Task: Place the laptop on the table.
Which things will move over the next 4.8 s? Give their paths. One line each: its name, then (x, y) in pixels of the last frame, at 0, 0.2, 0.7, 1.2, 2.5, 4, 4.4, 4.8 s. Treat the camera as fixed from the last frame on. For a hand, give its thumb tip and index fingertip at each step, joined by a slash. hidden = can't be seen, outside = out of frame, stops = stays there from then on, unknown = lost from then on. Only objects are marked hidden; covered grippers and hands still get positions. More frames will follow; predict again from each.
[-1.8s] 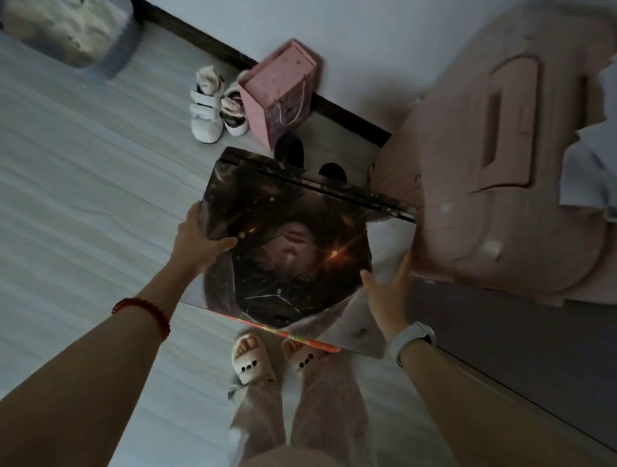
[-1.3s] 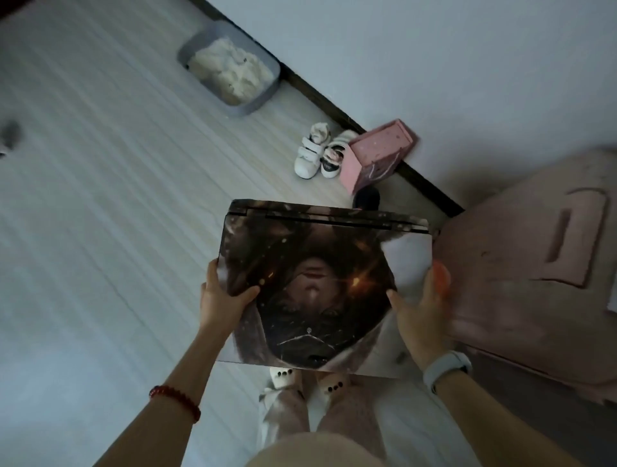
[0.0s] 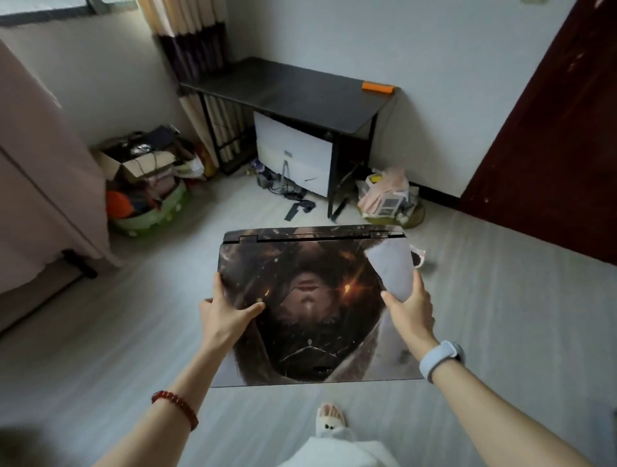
laptop with printed portrait lid: (313, 304) (307, 266) (285, 187) (283, 136) (292, 113) (300, 118) (299, 107) (299, 107)
left hand: (266, 298)/(223, 267) (256, 228)/(223, 217) (238, 143)/(216, 141) (247, 89)/(231, 88) (269, 66)/(263, 69) (277, 80)/(274, 75) (238, 69)/(235, 67) (165, 85)/(165, 88)
right hand: (383, 288)/(413, 267) (365, 223)/(389, 209) (316, 134)/(332, 127) (306, 89)/(319, 85) (303, 72)/(314, 74) (303, 85)/(313, 84) (262, 70)/(263, 70) (197, 80)/(194, 83)

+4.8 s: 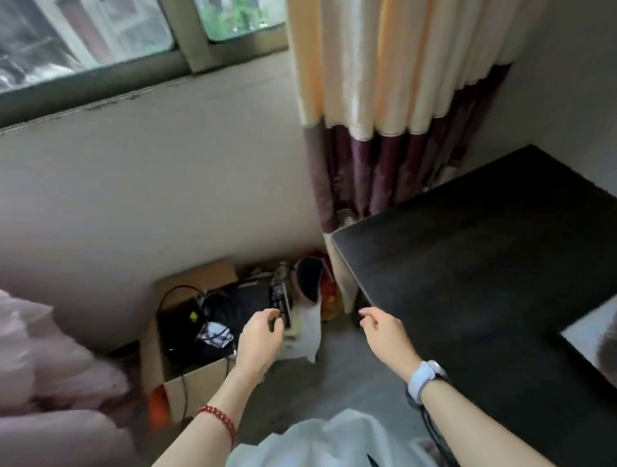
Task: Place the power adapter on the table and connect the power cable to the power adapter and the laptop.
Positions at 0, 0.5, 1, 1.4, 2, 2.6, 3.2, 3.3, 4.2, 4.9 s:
black power adapter with cables: hidden (194, 320) (194, 320) (170, 326) (106, 291) (243, 221) outside outside outside outside
left hand: (277, 318)/(277, 309) (159, 362)/(164, 356) (184, 339)/(171, 331) (182, 331)/(147, 322) (115, 307)/(74, 292) (200, 263)/(211, 270) outside outside outside outside
right hand: (367, 319)/(358, 313) (222, 318)/(218, 311) (213, 304)/(196, 299) (183, 314)/(180, 314) (115, 273)/(114, 271) (287, 178)/(285, 174) unknown

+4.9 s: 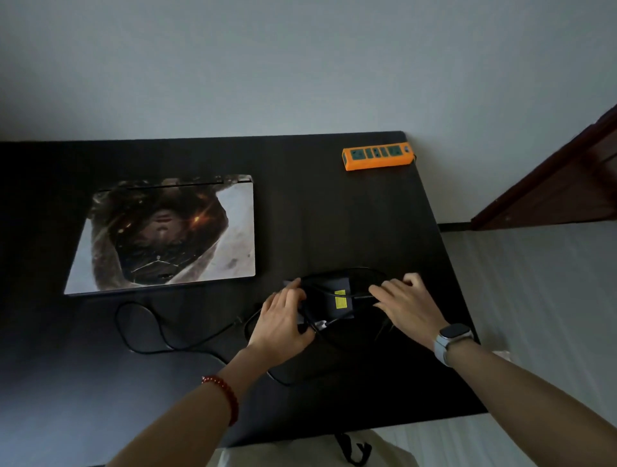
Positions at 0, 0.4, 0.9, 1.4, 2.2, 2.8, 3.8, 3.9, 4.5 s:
black power adapter with cables: (330, 299) (340, 286) (341, 286) (343, 283) (294, 238) hidden hidden hidden hidden
left hand: (312, 326)/(304, 297) (324, 322)/(315, 283) (321, 326)/(315, 283) (305, 274)/(301, 249) (212, 134)/(207, 121) (200, 178)/(198, 174) (198, 181)/(196, 186) (197, 180)/(196, 186) (199, 178)/(199, 173)
right hand: (379, 311)/(374, 294) (388, 282)/(377, 269) (389, 277)/(385, 277) (396, 184)/(388, 178) (281, 99)/(278, 106) (228, 163)/(222, 156) (221, 169)/(215, 169) stops

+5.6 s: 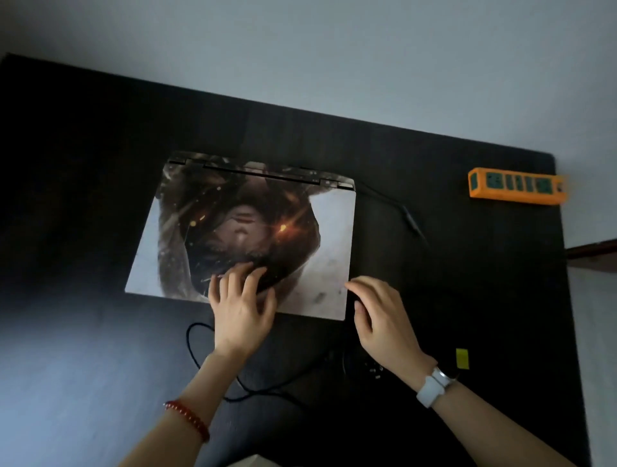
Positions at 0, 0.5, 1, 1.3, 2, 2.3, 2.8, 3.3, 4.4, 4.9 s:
black power adapter with cables: (439, 358) (448, 385) (440, 384) (449, 377) (420, 148) (407, 151) (424, 168) (428, 164) (428, 146) (437, 132)
left hand: (271, 290)/(262, 273) (305, 431)/(297, 375) (316, 399)/(310, 382) (316, 374)/(313, 370) (315, 144)/(312, 140) (304, 136)/(304, 133) (333, 163)/(333, 149) (355, 202)/(362, 184) (400, 122)/(401, 127) (463, 55)/(468, 68)
right hand: (356, 304)/(346, 281) (408, 402)/(417, 340) (413, 377)/(410, 319) (414, 366)/(418, 307) (397, 187)/(420, 135) (387, 185)/(403, 141) (397, 204)/(403, 156) (433, 201)/(430, 195) (482, 129)/(481, 118) (509, 114)/(507, 119)

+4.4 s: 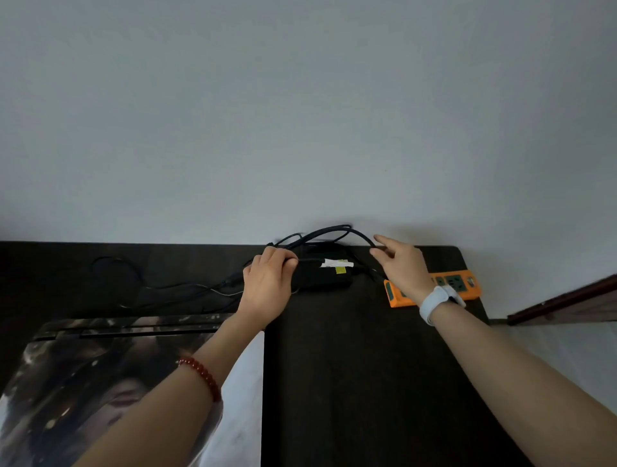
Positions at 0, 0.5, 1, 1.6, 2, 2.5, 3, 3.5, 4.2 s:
black power adapter with cables: (324, 274) (324, 264) (330, 263) (335, 266) (332, 266) (331, 276) (330, 274) (327, 263) (330, 263)
left hand: (288, 258)/(294, 259) (318, 205)/(329, 212) (325, 216)/(333, 224) (354, 243)/(352, 241) (339, 265)/(351, 225) (328, 280)/(332, 273) (385, 321)/(393, 305) (334, 303)/(346, 293) (428, 300)/(420, 279)
right hand: (374, 247)/(373, 235) (390, 235)/(393, 235) (395, 238)/(394, 250) (413, 242)/(401, 248) (411, 240)/(403, 250) (450, 217)/(440, 217) (468, 206)/(466, 204) (465, 212)/(458, 198) (461, 222)/(466, 211)

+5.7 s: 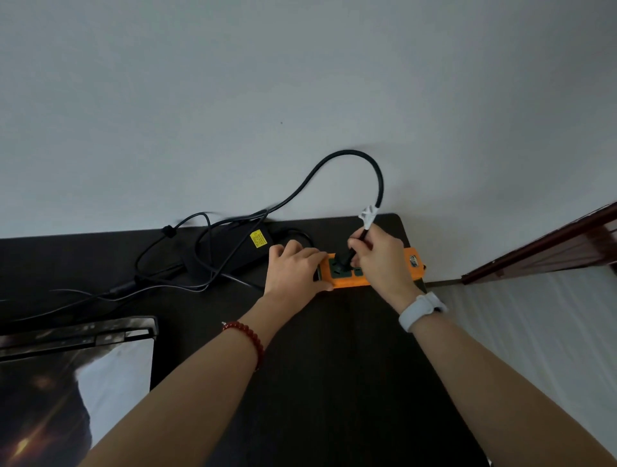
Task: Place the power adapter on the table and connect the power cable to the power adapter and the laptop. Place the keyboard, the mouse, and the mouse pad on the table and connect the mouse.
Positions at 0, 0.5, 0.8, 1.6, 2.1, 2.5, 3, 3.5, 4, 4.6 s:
left hand: (333, 281)/(326, 248) (321, 303)/(323, 278) (318, 302)/(323, 276) (314, 305)/(321, 278) (316, 305)/(323, 272) (233, 384)/(226, 337) outside unknown
right hand: (350, 238)/(350, 239) (337, 260)/(337, 247) (344, 265)/(345, 260) (337, 263)/(342, 257) (339, 265)/(343, 260) (335, 312)/(344, 285) outside unknown

